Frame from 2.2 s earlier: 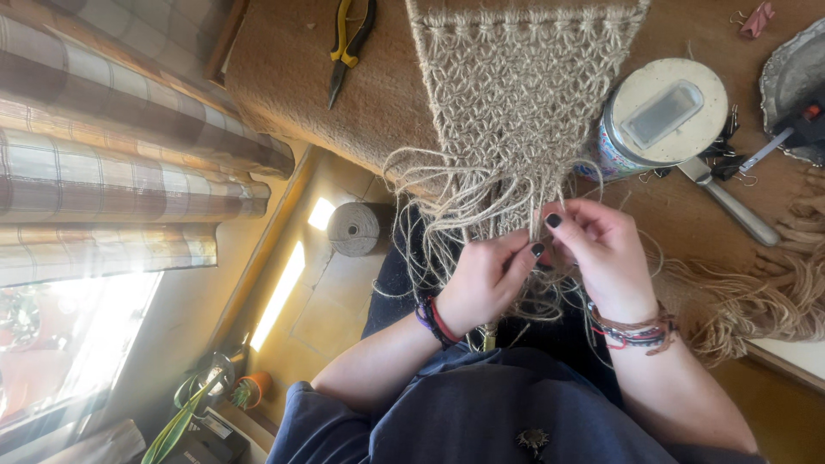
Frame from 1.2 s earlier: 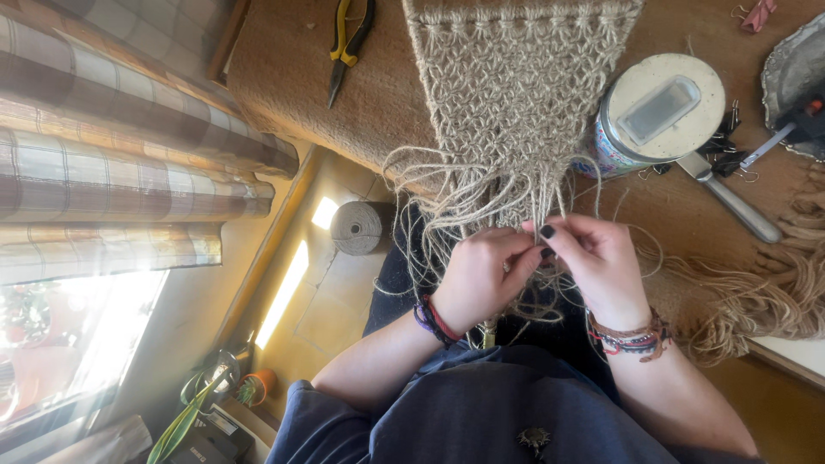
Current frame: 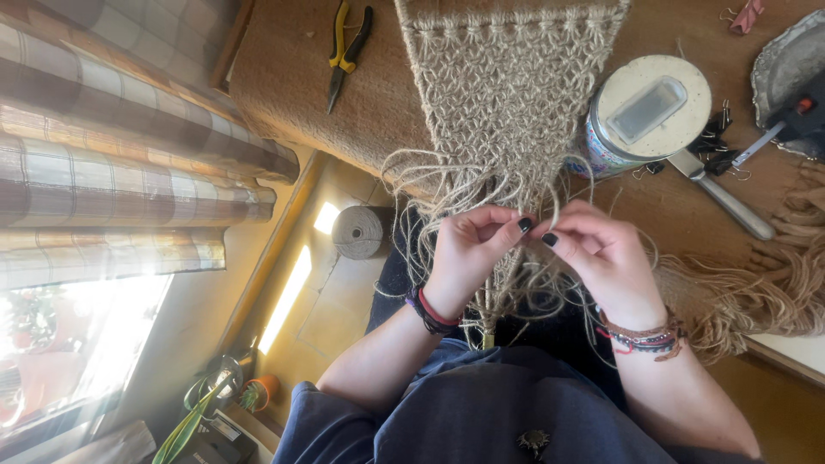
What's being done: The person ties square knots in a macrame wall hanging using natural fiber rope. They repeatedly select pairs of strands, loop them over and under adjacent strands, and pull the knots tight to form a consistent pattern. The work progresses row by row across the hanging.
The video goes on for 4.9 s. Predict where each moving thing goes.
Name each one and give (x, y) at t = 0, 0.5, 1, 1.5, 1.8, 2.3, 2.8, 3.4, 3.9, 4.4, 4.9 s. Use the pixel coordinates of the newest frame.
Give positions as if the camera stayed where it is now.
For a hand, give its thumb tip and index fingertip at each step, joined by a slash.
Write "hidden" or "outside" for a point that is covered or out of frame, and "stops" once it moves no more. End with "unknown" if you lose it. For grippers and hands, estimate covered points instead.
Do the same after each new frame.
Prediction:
left hand: (526, 225)/(525, 218) (530, 225)/(527, 222) (516, 218)/(523, 212) (462, 259)/(466, 268) (503, 222)/(507, 220) (494, 211)/(497, 201) (488, 207)/(506, 204) (533, 238)/(530, 218) (519, 233)/(491, 181) (510, 232)/(461, 179) (513, 232)/(452, 176)
right hand: (548, 231)/(538, 231) (534, 217)/(530, 206) (545, 206)/(539, 198) (544, 209)/(543, 201) (548, 215)/(545, 207) (548, 227)/(542, 218) (542, 242)/(528, 233) (527, 266)/(536, 265) (595, 182)/(606, 194) (617, 171)/(624, 194) (623, 178)/(628, 200)

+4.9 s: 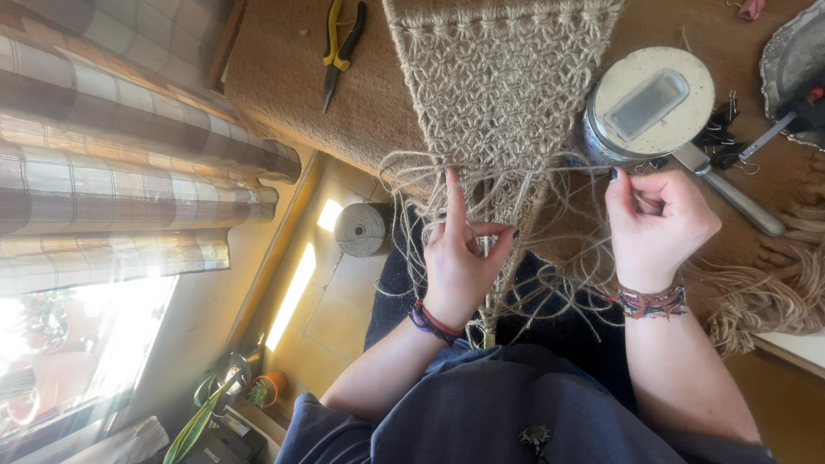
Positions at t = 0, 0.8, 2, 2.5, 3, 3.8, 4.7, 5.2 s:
left hand: (512, 230)/(447, 175) (534, 253)/(546, 251) (505, 234)/(518, 240) (442, 214)/(439, 214) (515, 262)/(516, 258) (523, 230)/(511, 238) (512, 212)/(517, 228) (527, 214)/(537, 223)
right hand: (624, 172)/(630, 195) (570, 244)/(563, 256) (536, 222)/(546, 214) (552, 202)/(552, 198) (533, 223)/(538, 213) (554, 226)/(561, 199) (726, 201)/(729, 180) (564, 215)/(565, 212)

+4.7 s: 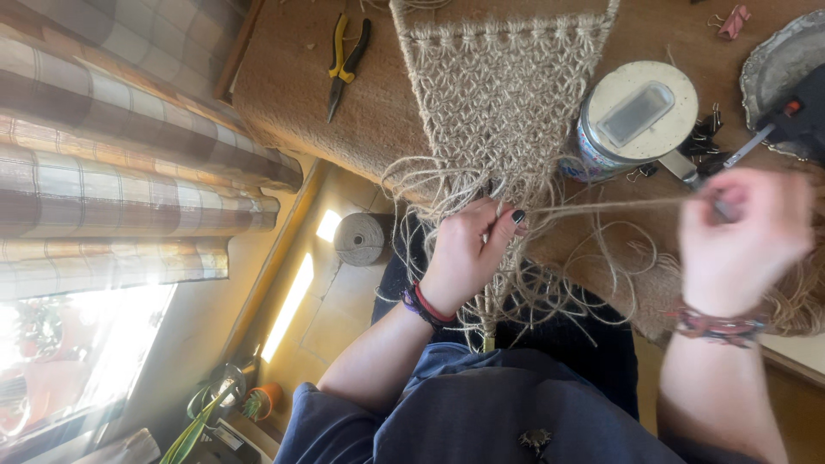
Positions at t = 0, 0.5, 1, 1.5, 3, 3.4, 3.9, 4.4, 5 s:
left hand: (513, 215)/(517, 231) (527, 217)/(536, 226) (533, 240)/(552, 237) (537, 254)/(527, 274) (497, 239)/(475, 184) (495, 241)/(472, 181) (527, 326)/(544, 296) (437, 190)/(434, 184) (447, 222)/(442, 222)
right hand: (713, 208)/(716, 188) (561, 219)/(562, 217) (566, 251)/(569, 242) (533, 242)/(534, 250) (652, 134)/(683, 146) (659, 134)/(687, 147) (587, 272)/(573, 257) (536, 249)/(548, 242) (478, 273)/(481, 240)

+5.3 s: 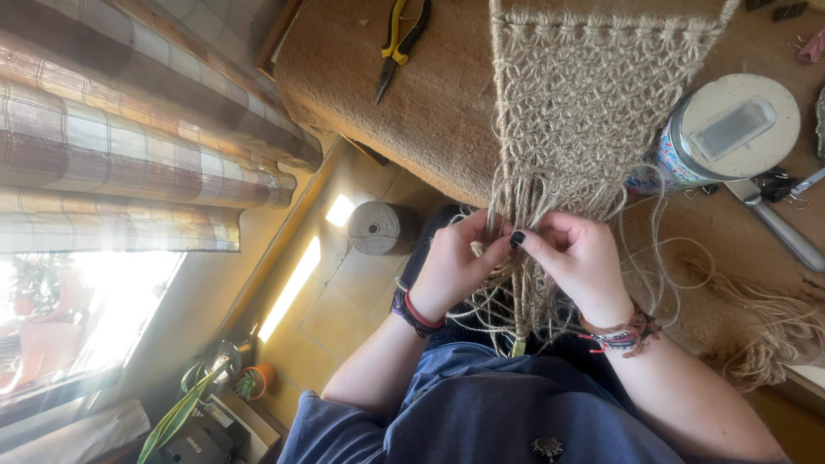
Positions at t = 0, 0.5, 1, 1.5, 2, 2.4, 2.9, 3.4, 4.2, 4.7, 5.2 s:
left hand: (510, 243)/(510, 233) (491, 209)/(497, 197) (518, 234)/(513, 235) (531, 276)/(531, 279) (486, 199)/(487, 194) (501, 211)/(499, 208) (486, 217)/(485, 209) (492, 223)/(501, 218) (479, 212)/(489, 226) (497, 232)/(508, 240) (513, 229)/(506, 221)
right hand: (516, 232)/(533, 255) (545, 330)/(537, 326) (589, 318)/(574, 287) (561, 305)/(554, 278) (621, 360)/(614, 304) (532, 233)/(521, 223) (537, 229)/(528, 232) (550, 232)/(532, 224) (547, 239)/(544, 225) (534, 227)/(525, 218) (527, 228)/(525, 219)

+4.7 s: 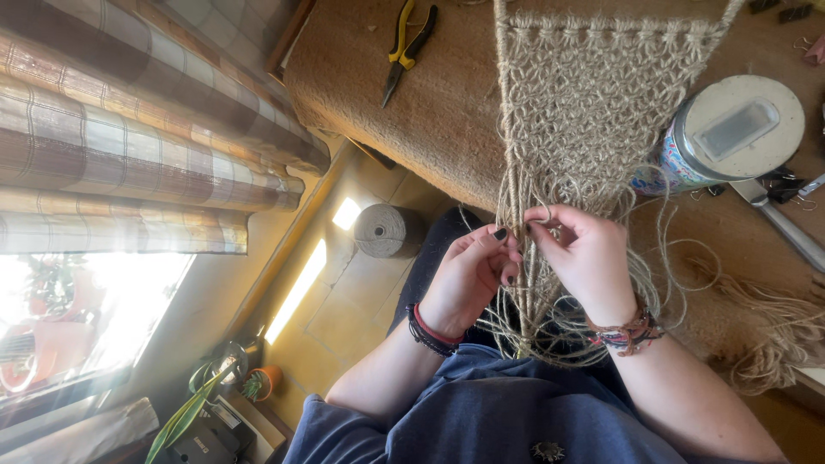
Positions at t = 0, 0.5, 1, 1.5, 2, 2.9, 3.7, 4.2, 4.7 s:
left hand: (502, 233)/(512, 241) (517, 230)/(510, 222) (337, 184)/(341, 220) (501, 239)/(491, 229) (521, 253)/(509, 225) (497, 245)/(461, 181) (508, 217)/(502, 217) (506, 208)/(503, 188) (517, 220)/(508, 189)
right hand: (538, 228)/(529, 219) (531, 229)/(529, 221) (547, 227)/(545, 219) (541, 255)/(533, 246) (518, 281)/(520, 278) (681, 187)/(685, 194) (563, 188)/(563, 187) (550, 192)/(548, 190) (550, 194)/(550, 194)

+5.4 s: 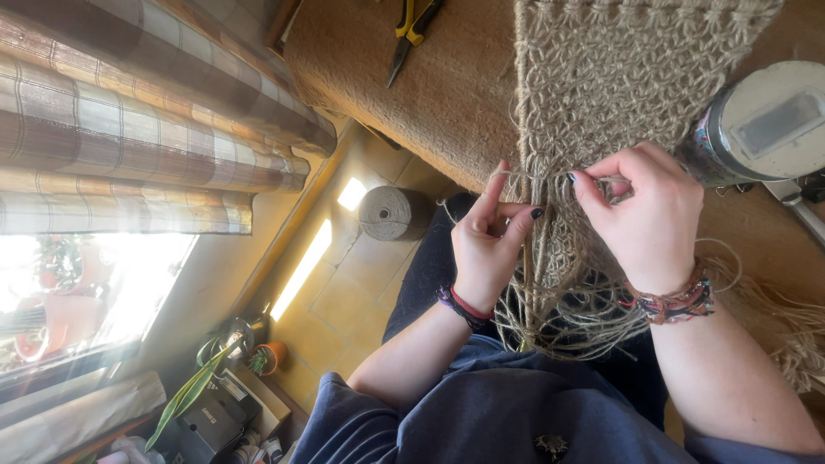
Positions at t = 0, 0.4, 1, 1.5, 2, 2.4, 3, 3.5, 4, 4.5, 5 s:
left hand: (531, 212)/(501, 164) (529, 209)/(490, 162) (527, 228)/(537, 219) (537, 218)/(538, 230) (483, 192)/(502, 195) (525, 232)/(523, 224) (534, 206)/(526, 208) (543, 206)/(524, 217) (531, 204)/(525, 210) (527, 202)/(518, 214) (529, 204)/(526, 213)
right hand: (580, 171)/(595, 185) (591, 171)/(605, 184) (608, 224)/(575, 215) (552, 211)/(539, 204) (556, 208)/(562, 203) (545, 209)/(549, 199) (560, 206)/(554, 198) (582, 198)/(580, 203) (581, 216)/(604, 177) (594, 275)/(609, 233) (585, 266)/(597, 225)

